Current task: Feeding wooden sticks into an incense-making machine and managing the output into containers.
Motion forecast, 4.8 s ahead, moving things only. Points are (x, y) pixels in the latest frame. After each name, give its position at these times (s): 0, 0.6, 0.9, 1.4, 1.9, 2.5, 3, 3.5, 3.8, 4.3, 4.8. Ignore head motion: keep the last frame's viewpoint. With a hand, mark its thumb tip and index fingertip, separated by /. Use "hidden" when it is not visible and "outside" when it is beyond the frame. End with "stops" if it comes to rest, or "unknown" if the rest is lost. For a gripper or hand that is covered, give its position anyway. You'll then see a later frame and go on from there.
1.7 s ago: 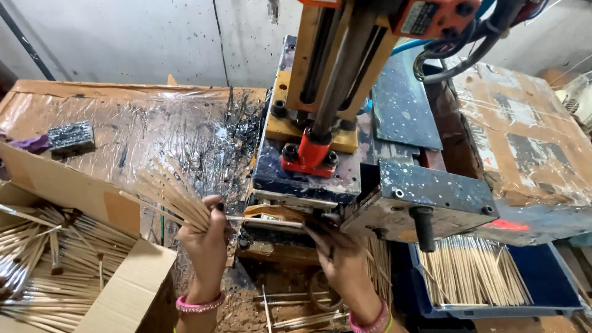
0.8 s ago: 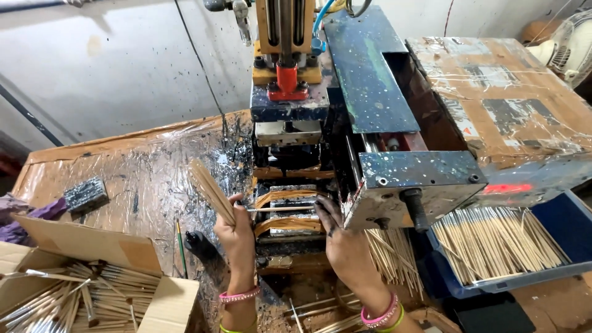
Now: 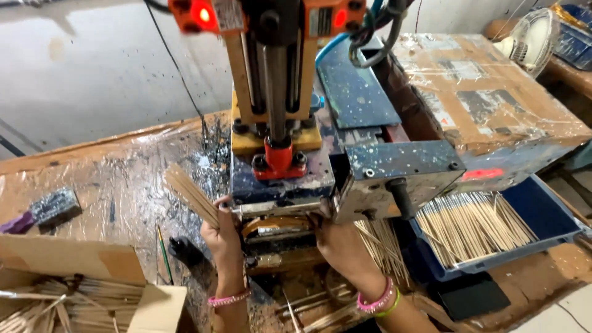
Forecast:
bundle of wooden-handled brushes: (196, 199) (182, 301) (282, 283) (199, 197) (180, 196) (270, 288) (182, 202) (190, 192) (183, 210) (218, 303) (186, 237)
wooden-handled brush: (278, 210) (371, 239) hidden hidden hidden hidden hidden hidden hidden hidden hidden
wooden-handled brush: hidden hidden (314, 277) (263, 207) hidden hidden hidden hidden hidden hidden hidden
wooden-handled brush: hidden hidden hidden hidden hidden hidden (261, 213) (262, 210) (262, 208) (369, 245) hidden
left hand: (223, 206)/(230, 200) (218, 302)/(222, 294) (279, 298)/(283, 295) (221, 206)/(226, 222) (212, 215)/(222, 227) (271, 301)/(275, 300) (217, 209)/(226, 210) (219, 207)/(224, 221) (212, 215)/(221, 216) (233, 289)/(234, 281) (211, 245)/(218, 258)
right hand: (320, 226)/(311, 212) (372, 250)/(374, 238) (340, 268)/(336, 262) (314, 217)/(294, 201) (317, 220)/(323, 213) (351, 271)/(353, 247) (310, 219)/(293, 207) (319, 222)/(313, 200) (307, 218)/(310, 202) (360, 263)/(360, 254) (299, 241)/(294, 234)

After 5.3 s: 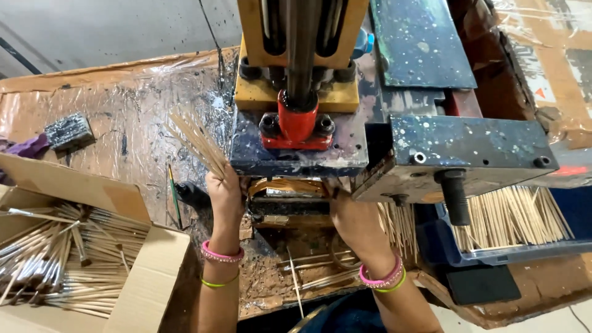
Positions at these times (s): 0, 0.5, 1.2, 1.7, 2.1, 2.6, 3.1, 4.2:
bundle of wooden-handled brushes: (204, 148) (191, 197) (230, 201) (208, 139) (202, 145) (191, 223) (257, 226) (206, 209)
wooden-handled brush: hidden hidden (284, 221) (283, 165) (283, 166) (406, 219) hidden hidden
left hand: (227, 161)/(233, 181) (220, 198)/(219, 182) (235, 220)/(239, 234) (237, 157)/(242, 172) (228, 162)/(241, 176) (215, 235)/(221, 233) (255, 238)/(261, 231) (234, 216)/(241, 232)
right hand: (336, 195)/(329, 180) (339, 207)/(340, 196) (332, 223)/(329, 217) (334, 183)/(325, 167) (333, 177)/(343, 171) (404, 229)/(410, 215) (335, 219)/(331, 201) (346, 226)/(344, 221)

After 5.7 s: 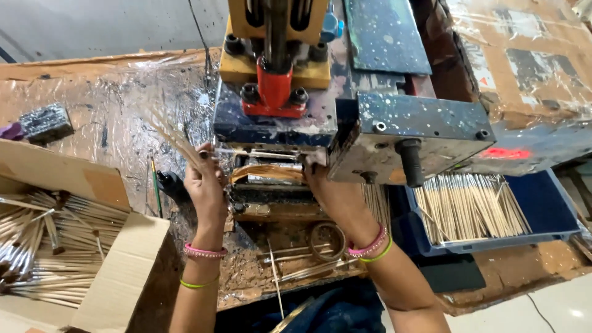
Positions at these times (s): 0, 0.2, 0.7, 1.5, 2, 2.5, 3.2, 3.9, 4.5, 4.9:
bundle of wooden-handled brushes: (182, 146) (176, 196) (290, 239) (186, 133) (181, 187) (282, 229) (205, 256) (171, 180) (191, 141) (191, 142)
wooden-handled brush: (262, 154) (305, 188) hidden hidden hidden hidden hidden hidden hidden hidden
wooden-handled brush: hidden hidden (311, 227) (309, 198) (308, 178) hidden hidden hidden hidden hidden
wooden-handled brush: hidden hidden hidden hidden hidden (300, 225) (271, 249) (255, 181) (266, 154) (268, 157)
left hand: (207, 157)/(212, 158) (195, 195)/(195, 183) (271, 245)/(275, 238) (217, 149)/(222, 166) (208, 199)/(212, 188) (271, 244)/(276, 241) (218, 231)/(219, 221) (207, 181)/(219, 195) (223, 149)/(223, 164) (222, 148)/(221, 162)
right hand: (310, 172)/(316, 166) (350, 204)/(351, 193) (332, 226)/(329, 216) (312, 174)/(308, 162) (352, 201)/(353, 191) (330, 218)/(327, 209) (291, 244)/(286, 235) (301, 188)/(291, 182) (316, 176)/(301, 152) (316, 173)/(304, 153)

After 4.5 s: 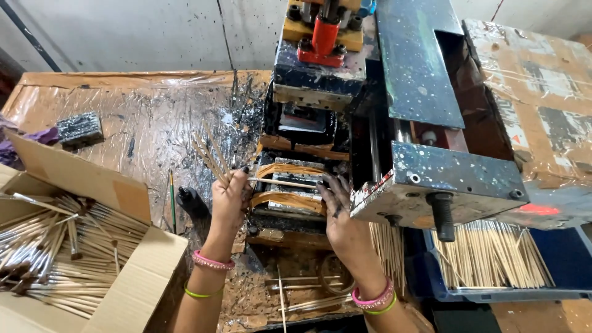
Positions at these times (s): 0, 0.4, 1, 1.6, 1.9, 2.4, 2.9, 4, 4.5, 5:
bundle of wooden-handled brushes: (215, 165) (214, 166) (216, 183) (287, 252) (215, 169) (224, 154) (203, 218) (220, 166) hidden hidden
wooden-handled brush: (285, 183) (286, 186) (275, 200) hidden hidden hidden hidden hidden hidden hidden
wooden-handled brush: hidden hidden hidden (318, 259) (277, 190) (303, 205) (333, 222) hidden hidden hidden
left hand: (243, 174)/(242, 188) (243, 173)/(240, 187) (226, 204)/(231, 194) (276, 270)/(284, 270) (232, 185)/(237, 199) (242, 172)/(243, 184) (213, 228)/(214, 211) (237, 177)/(239, 188) (227, 188)/(232, 187) (300, 279)/(308, 266)
right hand: (332, 210)/(319, 185) (333, 208)/(323, 187) (334, 216)/(328, 202) (350, 255)/(344, 247) (325, 220)/(312, 197) (330, 201)/(334, 202) (365, 251)/(368, 244) (332, 217)/(322, 191) (337, 214)/(325, 193) (341, 272)/(342, 254)

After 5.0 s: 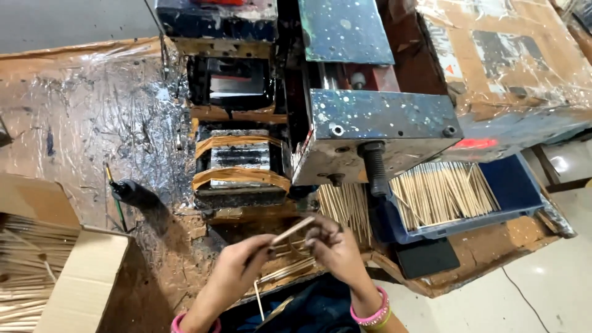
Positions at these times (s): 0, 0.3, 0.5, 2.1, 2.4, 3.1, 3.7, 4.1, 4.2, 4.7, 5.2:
wooden-handled brush: (289, 232) (239, 205) (214, 165) hidden hidden hidden hidden hidden hidden hidden hidden
bundle of wooden-handled brushes: hidden hidden hidden hidden (11, 258) outside outside (190, 258) (191, 255) (217, 268) (215, 246)
left hand: (266, 251)/(273, 237) (192, 209)/(203, 220) (160, 162)/(178, 178) (15, 287)/(13, 274) outside/(8, 270) outside outside (209, 253)/(194, 241) (215, 256)/(207, 245) (220, 276)/(218, 264) (219, 264)/(219, 250)
right hand: (309, 236)/(308, 217) (291, 202)/(283, 195) (284, 173)/(253, 156) unknown

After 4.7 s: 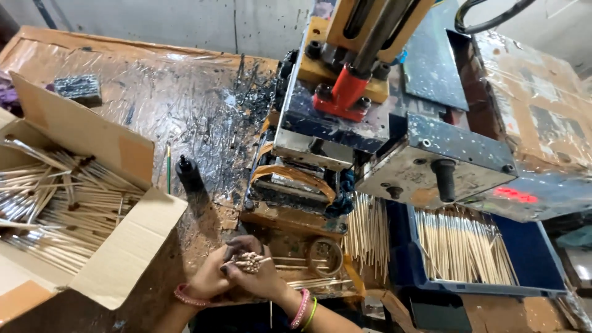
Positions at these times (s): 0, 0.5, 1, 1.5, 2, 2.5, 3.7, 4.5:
bundle of wooden-handled brushes: (248, 263) (250, 242) (208, 189) (219, 115) (214, 123) (200, 237) (220, 113) (249, 212)
wooden-handled brush: hidden hidden (286, 212) (292, 158) (288, 156) (387, 227) hidden hidden
left hand: (244, 273)/(245, 261) (250, 259)/(252, 246) (239, 211)/(240, 198) (253, 143)/(253, 139) (246, 154)/(246, 146) (223, 265)/(225, 251) (245, 143)/(247, 142) (252, 237)/(258, 225)
right hand: (227, 265)/(232, 243) (302, 239)/(296, 229) (318, 211)/(316, 205) (334, 186)/(327, 165) (335, 177)/(335, 167) (376, 236)/(386, 219) (331, 176)/(339, 173) (342, 234)/(341, 228)

